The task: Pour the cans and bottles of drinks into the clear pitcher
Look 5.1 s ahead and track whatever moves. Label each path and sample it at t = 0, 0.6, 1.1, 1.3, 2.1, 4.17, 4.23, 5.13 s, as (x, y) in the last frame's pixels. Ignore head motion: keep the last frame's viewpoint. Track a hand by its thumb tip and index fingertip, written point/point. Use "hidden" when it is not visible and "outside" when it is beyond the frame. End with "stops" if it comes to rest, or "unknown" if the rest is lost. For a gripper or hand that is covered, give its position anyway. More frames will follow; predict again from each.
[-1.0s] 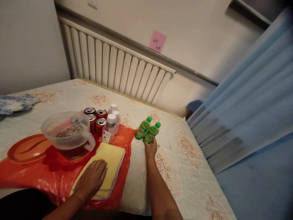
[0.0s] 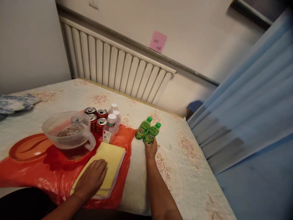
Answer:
clear bottle with pink label: (117, 122) (117, 122) (117, 122) (117, 122) (117, 122) hidden (113, 167) (106, 174)
white bottle cap: (116, 113) (116, 113) (116, 113) (116, 113) (116, 113) (110, 152) (113, 149) (102, 160)
left hand: (107, 168)/(108, 164) (106, 168)/(107, 168) (104, 169)/(107, 170) (105, 168)/(107, 169) (110, 161)/(113, 163) unknown
right hand: (147, 142)/(153, 137) (149, 148)/(154, 143) (132, 169)/(134, 161) (132, 169)/(133, 162) (133, 159)/(135, 154) (103, 157)/(106, 150) (104, 154)/(109, 146) (107, 155)/(109, 152)

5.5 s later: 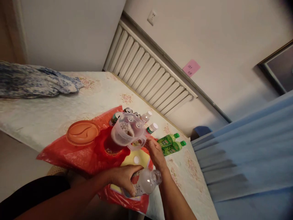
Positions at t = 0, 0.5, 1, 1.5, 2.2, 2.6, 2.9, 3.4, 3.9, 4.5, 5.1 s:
clear plastic pitcher: (125, 133) (124, 132) (163, 130) (175, 156) (168, 156) stops
clear bottle with pink label: (143, 183) (137, 180) (138, 162) (134, 141) stops
left hand: (133, 198)/(144, 176) (128, 199)/(140, 175) (128, 180)/(143, 155) (129, 153)/(135, 137) (127, 151)/(132, 138) (126, 151)/(132, 138) unknown
right hand: (150, 140)/(143, 142) (146, 127)/(145, 140) (192, 131)/(192, 143) (204, 146)/(209, 163) (190, 138)/(196, 153) (184, 135)/(191, 147) (182, 134)/(190, 146) (182, 134)/(191, 146) stops

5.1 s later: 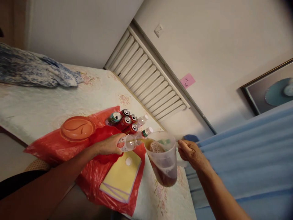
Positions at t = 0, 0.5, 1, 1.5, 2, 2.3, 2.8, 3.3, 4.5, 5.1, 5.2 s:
clear plastic pitcher: (162, 158) (159, 158) (156, 152) (126, 131) (122, 133) (123, 131) stops
clear bottle with pink label: (127, 144) (127, 144) (126, 157) (120, 178) (130, 181) (137, 185) (147, 168) (147, 168) (147, 166) (155, 167) (161, 167)
white bottle cap: (129, 161) (129, 161) (129, 161) (129, 161) (129, 161) (130, 161) (160, 165) (158, 164) (155, 164) (160, 166) (168, 167)
left hand: (121, 152)/(127, 142) (122, 153)/(128, 141) (117, 171)/(130, 152) (109, 209)/(126, 187) (111, 213)/(128, 191) (116, 210)/(134, 188) (131, 183)/(139, 169) (132, 180)/(141, 167) (133, 180)/(141, 167) (136, 180)/(144, 164) (138, 177)/(144, 161)
right hand: (177, 139)/(184, 151) (176, 144)/(180, 156) (181, 147)/(183, 160) (150, 133)/(149, 143) (146, 142)/(139, 140) (127, 164)/(130, 160) (155, 170)/(156, 162) (155, 170)/(155, 162) (157, 161)/(155, 157) (140, 179)/(145, 170) (148, 177)/(152, 171)

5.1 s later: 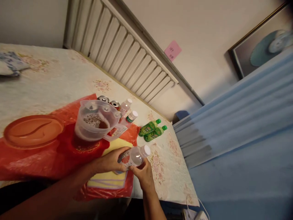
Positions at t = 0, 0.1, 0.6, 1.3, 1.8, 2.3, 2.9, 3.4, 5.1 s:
clear bottle with pink label: (131, 158) (139, 157) (163, 145) (161, 141) stops
clear bottle with yellow label: (125, 108) (125, 108) (125, 108) (125, 108) (125, 108) (125, 108) (125, 108) (125, 108) (121, 161)
white bottle cap: (146, 150) (155, 149) (173, 141) (169, 136) stops
white bottle cap: (130, 101) (130, 101) (130, 101) (130, 101) (130, 101) (130, 101) (130, 101) (130, 101) (138, 139)
left hand: (125, 169)/(133, 151) (127, 165)/(132, 148) (128, 162)/(131, 154) (128, 163)/(131, 155) (127, 164)/(130, 156) (126, 164)/(130, 157) (127, 164)/(130, 157) (121, 172)/(128, 161) (120, 163)/(128, 151)
right hand: (129, 166)/(134, 156) (138, 162)/(142, 155) (162, 147)/(164, 145) (153, 145)/(156, 145) (153, 143)/(155, 143) (153, 142)/(156, 143) (157, 146)/(159, 147) (141, 108)/(141, 105) (139, 138)/(134, 139)

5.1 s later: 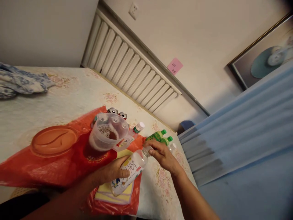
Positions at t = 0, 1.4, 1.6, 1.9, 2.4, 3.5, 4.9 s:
clear plastic pitcher: (107, 135) (106, 136) (105, 134) (129, 132) (156, 152) (149, 155) (151, 154)
clear bottle with yellow label: (128, 173) (122, 187) (120, 188) (120, 179) (119, 148) (120, 145) (119, 145)
white bottle cap: (147, 150) (126, 165) stops
left hand: (130, 174)/(136, 162) (109, 210)/(128, 177) (104, 212)/(124, 179) (102, 205)/(123, 170) (112, 162)/(119, 142) (113, 157)/(118, 141) (112, 157)/(119, 142)
right hand: (149, 149)/(143, 149) (128, 135)/(126, 145) (130, 129)/(132, 139) (156, 126)/(159, 137) (181, 139)/(186, 153) (167, 133)/(174, 145) (165, 132)/(173, 143)

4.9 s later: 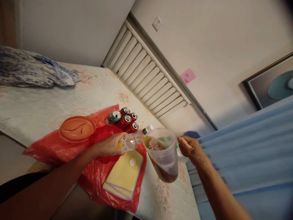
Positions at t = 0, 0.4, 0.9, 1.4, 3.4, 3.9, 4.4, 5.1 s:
clear plastic pitcher: (163, 155) (163, 155) (163, 155) (162, 155) (125, 131) stops
clear bottle with yellow label: (127, 143) (127, 143) (127, 143) (127, 144) (129, 197) (134, 185) (135, 180) (137, 174)
white bottle cap: (132, 162) (132, 162) (132, 162) (132, 162) (132, 162) (145, 162) (161, 163) (158, 163)
left hand: (123, 152)/(130, 139) (123, 152)/(130, 139) (123, 152)/(130, 140) (124, 152)/(130, 140) (116, 219)/(133, 191) (127, 199)/(140, 177) unknown
right hand: (177, 137)/(183, 148) (177, 137)/(182, 148) (176, 137)/(182, 148) (176, 137)/(182, 148) (140, 154)/(142, 150) unknown

